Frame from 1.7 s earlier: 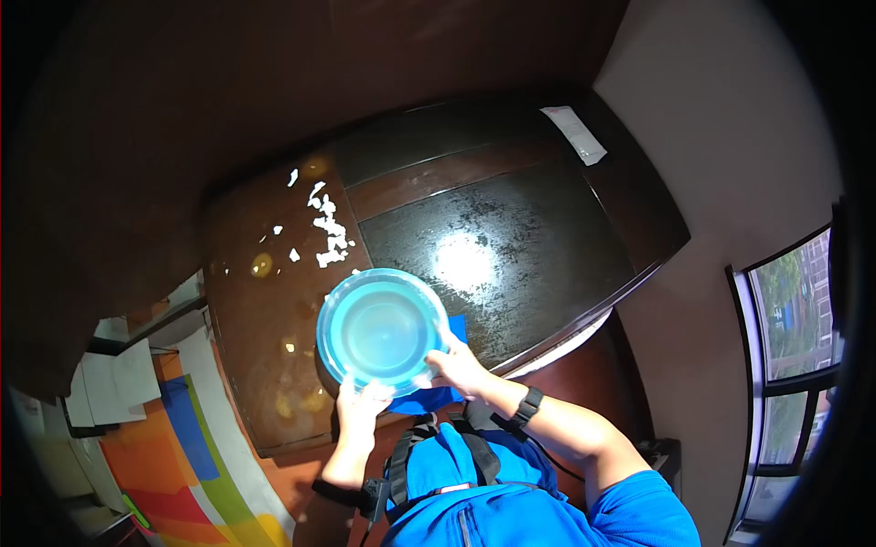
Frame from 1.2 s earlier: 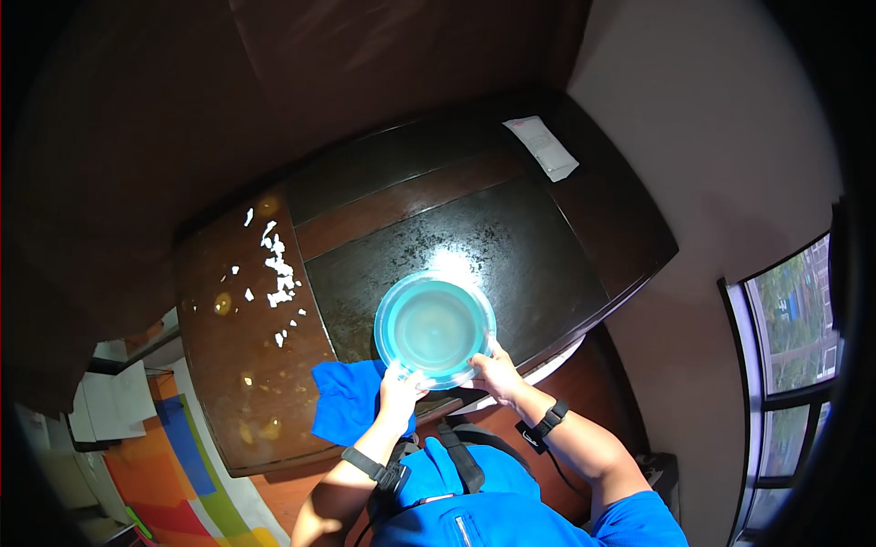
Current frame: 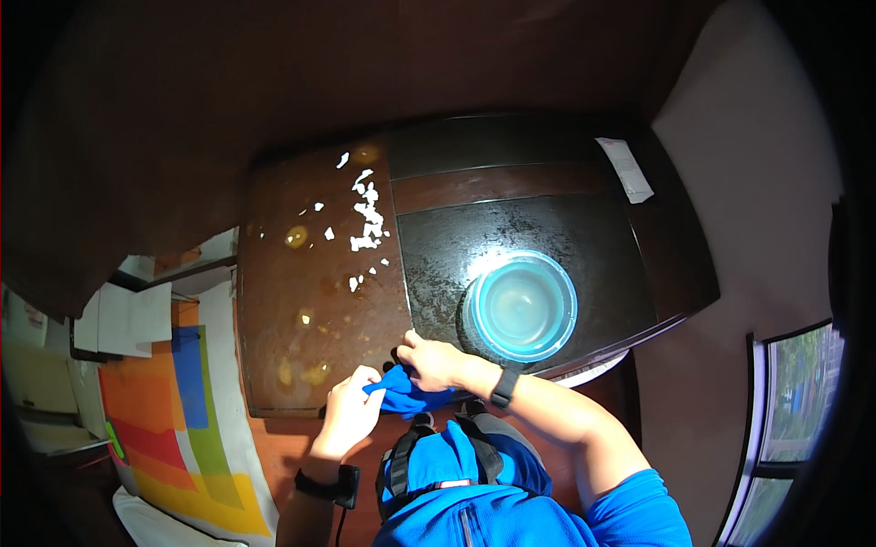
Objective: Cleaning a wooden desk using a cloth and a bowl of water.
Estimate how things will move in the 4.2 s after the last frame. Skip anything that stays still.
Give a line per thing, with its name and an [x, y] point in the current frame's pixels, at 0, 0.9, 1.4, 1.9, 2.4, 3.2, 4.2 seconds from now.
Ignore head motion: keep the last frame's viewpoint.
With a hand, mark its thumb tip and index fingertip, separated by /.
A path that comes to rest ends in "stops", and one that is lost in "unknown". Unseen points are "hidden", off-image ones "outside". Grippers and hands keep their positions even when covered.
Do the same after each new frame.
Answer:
blue cloth: [405, 392] [546, 296] [544, 291] [578, 285] [545, 294] [555, 285] [576, 295]
left hand: [382, 391]/[375, 382] [500, 323]/[500, 316] [494, 322]/[496, 315] [500, 291]/[496, 283] [494, 323]/[497, 315] [526, 302]/[505, 292] [559, 319]/[549, 312]
right hand: [413, 373]/[406, 361] [533, 322]/[530, 311] [520, 325]/[516, 319] [558, 285]/[558, 281] [514, 323]/[512, 324] [528, 312]/[520, 304] [544, 293]/[530, 299]

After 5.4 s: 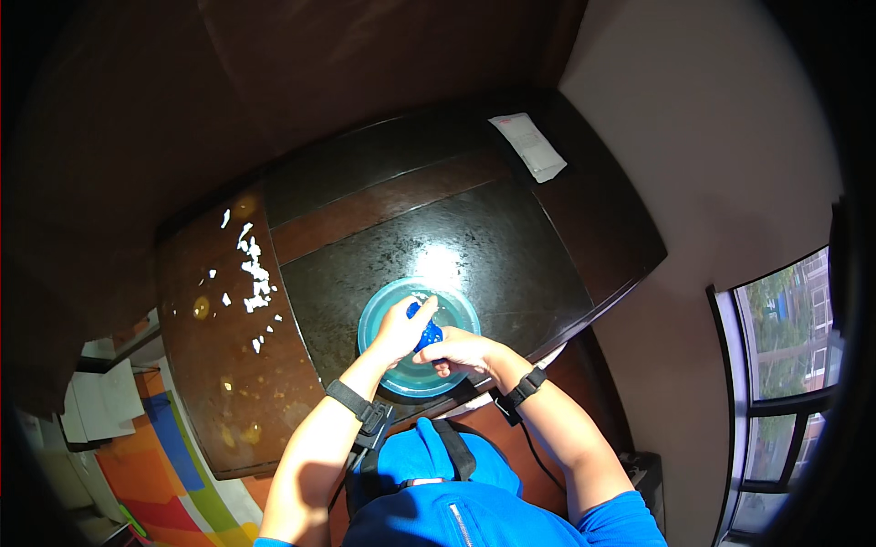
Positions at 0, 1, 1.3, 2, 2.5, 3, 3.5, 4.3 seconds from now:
blue cloth: [427, 332] [440, 344] [435, 336] [416, 313] [413, 316] [437, 326] [434, 326] [314, 405]
left hand: [438, 300]/[431, 318] [439, 310]/[434, 314] [442, 305]/[441, 306] [423, 299]/[421, 317] [421, 301]/[419, 316] [414, 329]/[416, 320] [491, 325]/[495, 331] [277, 400]/[313, 393]
right hand: [417, 357]/[417, 355] [447, 328]/[419, 335] [422, 350]/[413, 330] [404, 352]/[442, 295] [413, 353]/[434, 297] [448, 333]/[443, 312] [464, 297]/[461, 311] [305, 406]/[315, 403]

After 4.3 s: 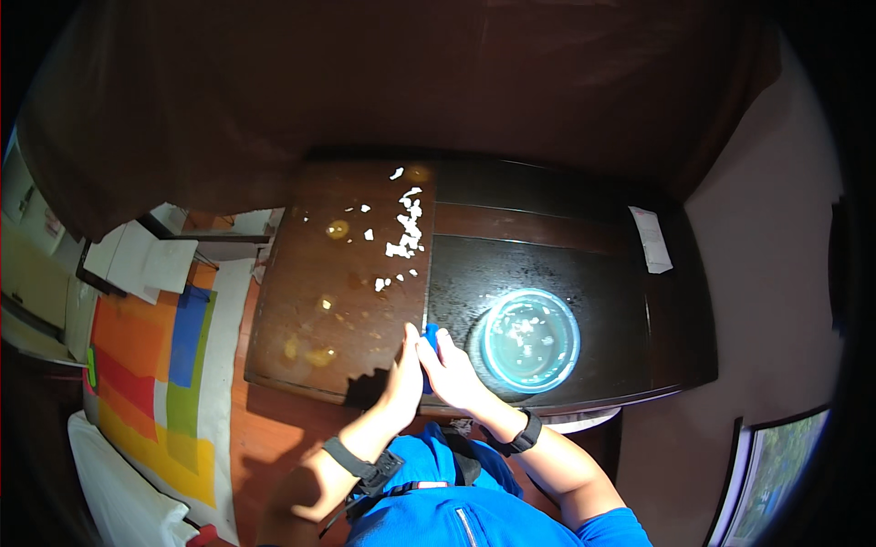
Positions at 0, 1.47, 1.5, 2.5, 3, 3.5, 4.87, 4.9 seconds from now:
blue cloth: [430, 347] [394, 355] [401, 358] [397, 352] [398, 357] [400, 367] [415, 321] [412, 302]
left hand: [402, 327]/[432, 339] [373, 360]/[371, 340] [385, 358]/[382, 339] [409, 392]/[387, 346] [410, 399]/[390, 351] [410, 411]/[392, 365] [425, 362]/[402, 317] [423, 340]/[397, 296]
right hand: [424, 343]/[427, 348] [426, 347]/[446, 330] [419, 346]/[433, 327] [386, 363]/[395, 338] [387, 371]/[397, 344] [390, 383]/[400, 356] [400, 339]/[406, 308] [396, 319]/[402, 287]

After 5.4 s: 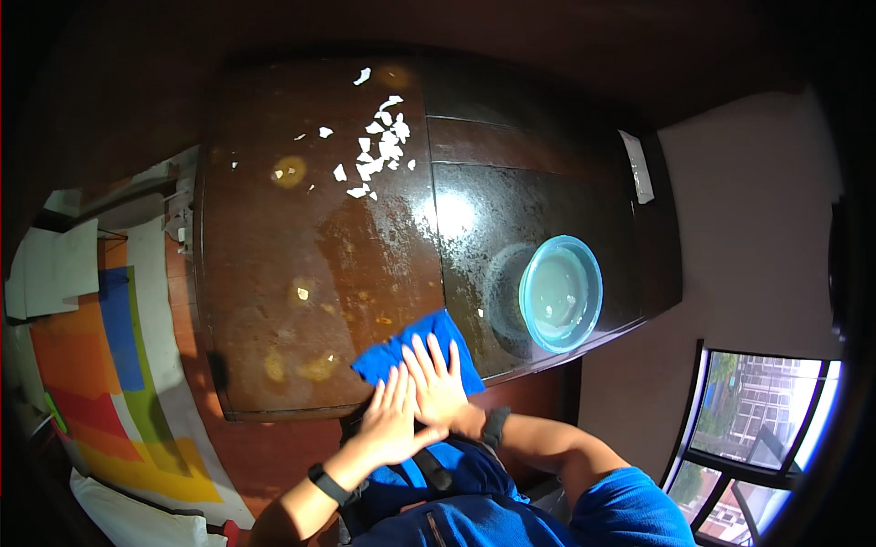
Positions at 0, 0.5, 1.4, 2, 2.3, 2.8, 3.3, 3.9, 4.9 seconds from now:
blue cloth: [416, 356] [433, 361] [470, 361] [364, 352] [358, 354] [355, 352] [354, 352] [280, 350] [422, 305]
left hand: [443, 427]/[407, 367] [454, 400]/[435, 374] [469, 318]/[467, 316] [151, 257]/[139, 244] [153, 229]/[149, 220] [133, 224]/[116, 213] [372, 426]/[348, 358] [308, 420]/[272, 354] [416, 343]/[429, 290]
right hand: [405, 384]/[406, 345] [423, 389]/[427, 353] [436, 395]/[451, 361] [337, 373]/[336, 331] [329, 371]/[332, 328] [326, 370]/[329, 328] [345, 382]/[340, 341] [273, 380]/[265, 338] [401, 315]/[435, 280]

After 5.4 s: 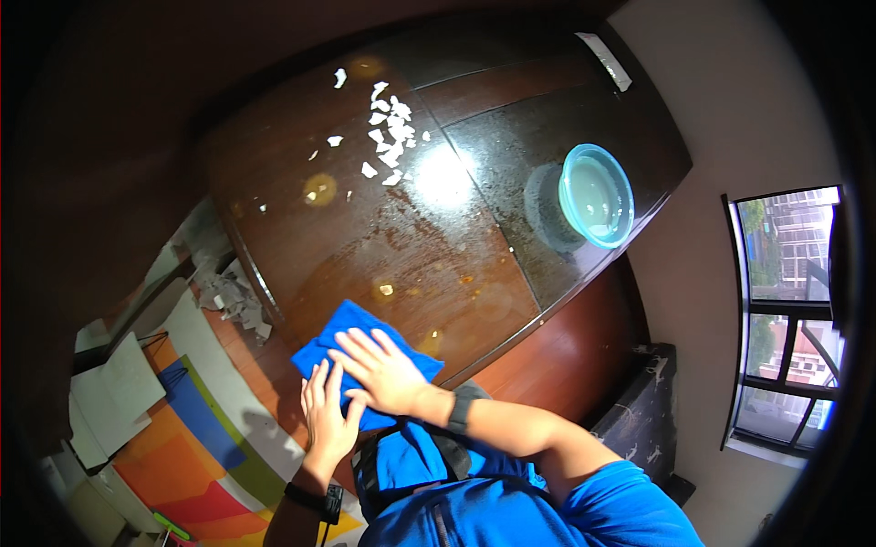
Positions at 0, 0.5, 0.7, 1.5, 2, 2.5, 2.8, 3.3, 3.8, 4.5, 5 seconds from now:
blue cloth: [363, 360] [361, 376] [377, 366] [431, 260] [417, 323] [463, 245] [436, 162] [383, 183] [332, 125] [263, 119] [425, 180]
bunch of white paper scraps: [391, 130] [391, 130] [391, 130] [391, 130] [391, 130] [391, 130] [382, 130] [253, 155] [253, 155] [242, 167] [227, 172]
left hand: [359, 396]/[328, 361] [308, 365]/[301, 362] [324, 362]/[318, 358] [415, 307]/[406, 276] [393, 371]/[398, 323] [425, 318]/[434, 267] [428, 262]/[416, 204] [394, 295]/[376, 238] [388, 206]/[353, 164] [357, 160]/[313, 134] [457, 291]/[445, 264]
right hand: [351, 389]/[338, 350] [373, 325]/[374, 307] [416, 308]/[426, 299] [435, 298]/[429, 279] [408, 330]/[432, 306] [456, 240]/[472, 212] [415, 163]/[416, 132] [359, 193]/[375, 151] [326, 132]/[320, 104] [264, 125]/[240, 112] [414, 184]/[405, 154]

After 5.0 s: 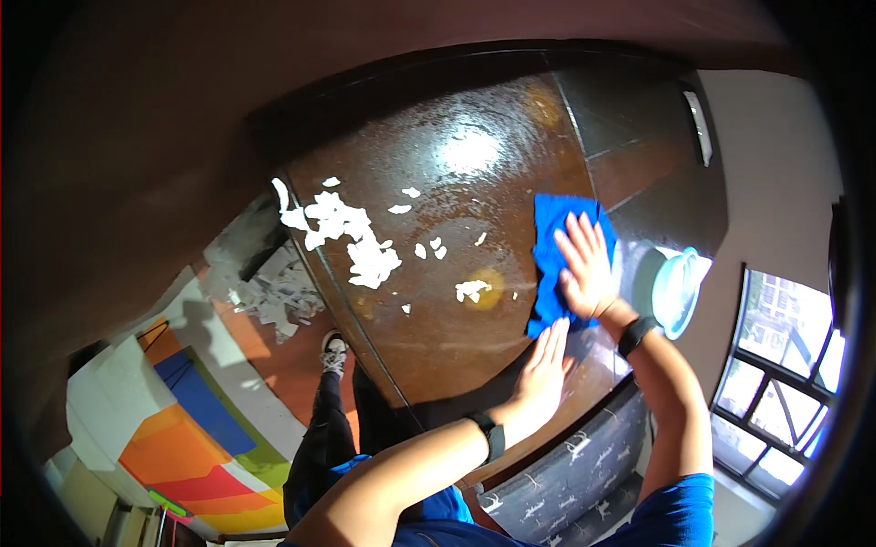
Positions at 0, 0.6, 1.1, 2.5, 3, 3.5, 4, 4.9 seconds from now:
blue cloth: [568, 260] [442, 237] [333, 187] [340, 170] [298, 397] [547, 377] [517, 301] [364, 252]
bunch of white paper scraps: [344, 232] [344, 232] [233, 234] hidden hidden hidden hidden hidden
left hand: [572, 374]/[565, 346] [485, 368]/[459, 344] [395, 311]/[350, 266] [313, 272]/[324, 253] [295, 427]/[286, 422] [477, 439]/[487, 429] [509, 414]/[506, 361] [441, 394]/[399, 342]
right hand: [563, 269]/[558, 229] [428, 248]/[425, 190] [295, 210]/[274, 174] [303, 234]/[297, 198] [309, 375]/[311, 363] [529, 400]/[545, 376] [498, 325]/[516, 280] [360, 309]/[335, 271]

